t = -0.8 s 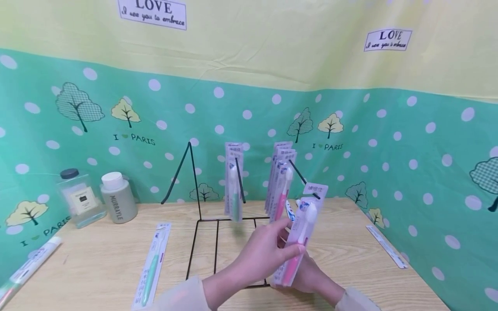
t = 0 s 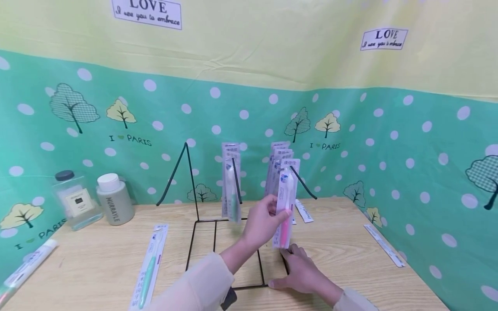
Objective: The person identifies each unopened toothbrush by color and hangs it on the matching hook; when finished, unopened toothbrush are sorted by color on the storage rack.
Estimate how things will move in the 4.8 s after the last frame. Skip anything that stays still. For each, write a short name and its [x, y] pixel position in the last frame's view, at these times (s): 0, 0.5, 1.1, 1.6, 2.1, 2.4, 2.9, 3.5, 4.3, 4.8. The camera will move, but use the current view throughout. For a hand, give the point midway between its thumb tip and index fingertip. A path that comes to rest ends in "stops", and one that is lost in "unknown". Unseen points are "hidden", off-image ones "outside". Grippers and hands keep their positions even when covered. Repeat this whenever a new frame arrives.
packaged pink toothbrush: [286, 204] [283, 196] stops
packaged green toothbrush: [150, 267] [150, 267] [150, 267] [150, 267] [150, 267] [150, 267] [144, 267] [144, 267] [147, 261] [165, 251]
left hand: [285, 211] [280, 204] [264, 216] [219, 226] [155, 239] [139, 253] [143, 265] [142, 266] [147, 254] [167, 250]

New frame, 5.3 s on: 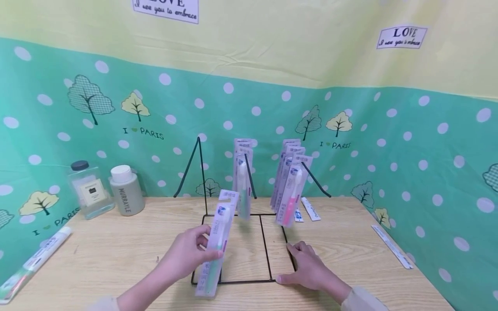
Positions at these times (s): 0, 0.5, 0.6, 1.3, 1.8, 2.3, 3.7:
packaged green toothbrush: [216, 244] [244, 243] [246, 242] [250, 231] [248, 210] [245, 197] hidden
left hand: [216, 250] [242, 257] [245, 254] [249, 239] [245, 217] [242, 204] unknown

